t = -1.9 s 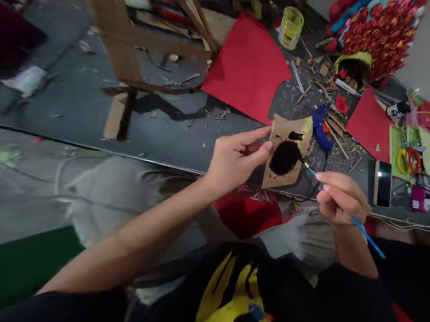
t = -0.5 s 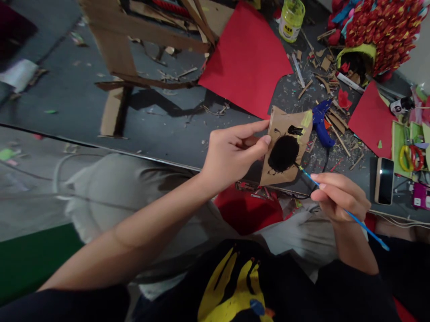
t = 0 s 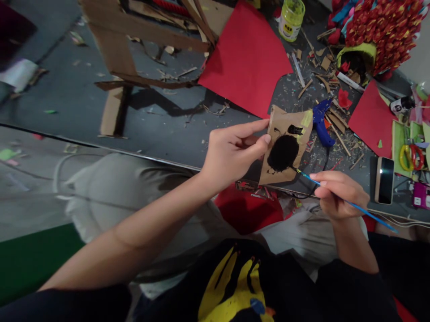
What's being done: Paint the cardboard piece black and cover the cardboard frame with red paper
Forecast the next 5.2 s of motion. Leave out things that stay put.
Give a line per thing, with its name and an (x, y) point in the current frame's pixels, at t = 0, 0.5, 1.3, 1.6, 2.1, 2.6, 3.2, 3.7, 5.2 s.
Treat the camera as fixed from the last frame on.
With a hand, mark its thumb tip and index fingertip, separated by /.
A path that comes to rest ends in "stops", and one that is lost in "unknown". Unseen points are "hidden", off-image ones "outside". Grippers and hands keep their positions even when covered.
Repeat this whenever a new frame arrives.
blue paintbrush: (343, 199) (349, 201) (345, 202) (347, 205) (338, 209) (337, 214) (338, 209) stops
right hand: (315, 192)/(317, 189) (320, 191)/(323, 188) (312, 189)/(320, 188) (314, 191)/(322, 191) (307, 194)/(315, 196) (306, 200)/(312, 199) (309, 198)/(312, 196) (307, 195)/(313, 196) (310, 200)/(313, 195)

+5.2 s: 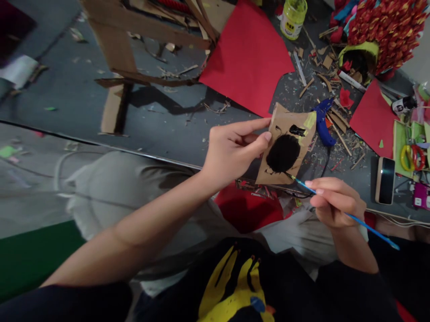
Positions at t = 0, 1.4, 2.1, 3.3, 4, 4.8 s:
cardboard piece with black painted circle: (285, 148) (286, 163) (286, 162) (287, 163) (286, 149) (288, 153)
blue paintbrush: (341, 210) (354, 207) (352, 208) (352, 207) (342, 207) (340, 206)
left hand: (271, 132)/(275, 120) (279, 145)/(283, 134) (279, 146)/(284, 134) (281, 149)/(286, 138) (276, 135)/(280, 126) (276, 138)/(281, 133)
right hand: (311, 200)/(314, 194) (325, 195)/(326, 194) (322, 195)/(326, 193) (320, 195)/(323, 194) (307, 196)/(314, 196) (309, 189)/(317, 205)

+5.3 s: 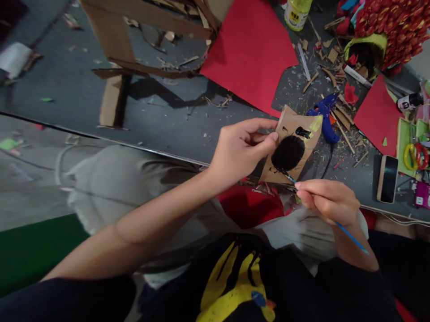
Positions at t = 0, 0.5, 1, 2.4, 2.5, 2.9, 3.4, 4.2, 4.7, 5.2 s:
cardboard piece with black painted circle: (290, 148) (292, 153) (289, 148) (289, 155) (289, 155) (290, 156) (292, 157) stops
blue paintbrush: (324, 210) (323, 215) (337, 213) (332, 206) (338, 203) (336, 201) (335, 200) (333, 199) (332, 201) (334, 194)
left hand: (278, 135)/(283, 132) (280, 140)/(284, 134) (274, 133)/(279, 128) (277, 138)/(285, 133) (278, 139)/(286, 133) (279, 139)/(285, 134) (282, 141)/(286, 134) (283, 143)/(287, 137) stops
right hand: (300, 193)/(308, 211) (297, 199)/(309, 217) (312, 187)/(317, 209) (308, 186)/(313, 204) (310, 185)/(314, 202) (314, 186)/(317, 199) (310, 186)/(314, 198) (309, 185)/(308, 195) (305, 189)/(309, 203) (305, 189)/(312, 196)

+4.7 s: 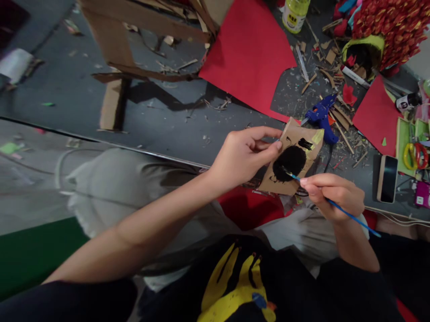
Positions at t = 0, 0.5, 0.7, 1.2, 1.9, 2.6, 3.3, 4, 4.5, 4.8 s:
cardboard piece with black painted circle: (291, 159) (291, 161) (291, 162) (290, 161) (283, 124) (283, 124) (283, 153) (287, 158) stops
blue paintbrush: (331, 202) (333, 194) (338, 197) (340, 200) (323, 194) (335, 188) (334, 197) (328, 198) (316, 201) (318, 198)
left hand: (282, 144)/(286, 138) (282, 145)/(286, 140) (284, 147)/(287, 142) (283, 147)/(286, 142) (262, 115)/(254, 112) (264, 115)/(253, 114) (274, 135)/(273, 131) (279, 141)/(274, 136) (279, 145)/(274, 140) (281, 145)/(274, 140)
right hand: (304, 190)/(308, 204) (304, 190)/(311, 197) (303, 191)/(309, 198) (304, 193)/(310, 202) (308, 187)/(313, 197) (315, 182)/(321, 197) (315, 189)/(321, 205) (308, 191)/(308, 204) (307, 189)/(307, 202) (306, 186)/(307, 200)

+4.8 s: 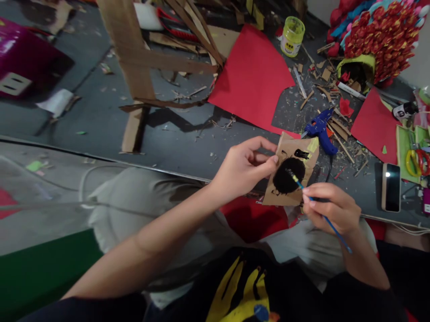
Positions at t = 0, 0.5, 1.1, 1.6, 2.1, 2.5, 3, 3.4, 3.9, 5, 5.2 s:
cardboard piece with black painted circle: (290, 172) (289, 170) (288, 166) (287, 161) (286, 159) (285, 157) (283, 155) (283, 153) (279, 144) (288, 131) (286, 139)
blue paintbrush: (319, 210) (327, 205) (316, 216) (322, 214) (331, 210) (323, 217) (323, 215) (323, 215) (348, 184) (341, 146) (333, 149)
left hand: (281, 159)/(275, 155) (279, 157)/(274, 153) (274, 151)/(270, 149) (271, 148)/(267, 146) (269, 145)/(266, 144) (268, 143)/(264, 142) (264, 142)/(263, 141) (263, 140)/(260, 139) (264, 132)/(260, 130) (276, 111)/(272, 116) (279, 118)/(279, 123)
right hand: (307, 198)/(307, 212) (308, 198)/(311, 212) (305, 202)/(307, 214) (306, 203)/(308, 217) (308, 205)/(310, 220) (307, 205)/(309, 220) (307, 206)/(310, 221) (306, 206)/(309, 222) (332, 175)/(342, 184) (356, 146)/(332, 148) (346, 150)/(330, 151)

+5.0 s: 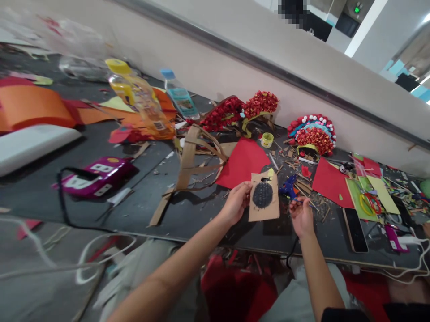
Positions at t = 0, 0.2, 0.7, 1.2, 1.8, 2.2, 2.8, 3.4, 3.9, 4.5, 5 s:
cardboard piece with black painted circle: (264, 196) (263, 202) (266, 210) (263, 207) (264, 210) (264, 210) (265, 211) (265, 210) (251, 194) stops
blue paintbrush: (301, 200) (295, 203) (287, 205) (296, 213) (295, 222) (295, 225) (295, 222) (295, 222) (285, 229) (285, 230) (288, 230)
left hand: (255, 186)/(253, 188) (258, 189)/(258, 191) (260, 192)/(276, 201) (255, 189)/(277, 200) (261, 191)/(276, 197) unknown
right hand: (308, 200)/(298, 202) (301, 204)/(296, 204) (297, 206)/(291, 206) (292, 211)/(289, 209) (290, 219)/(285, 217) (290, 221)/(284, 219) (291, 221)/(285, 218) (290, 219)/(285, 217) (281, 229)/(275, 231) stops

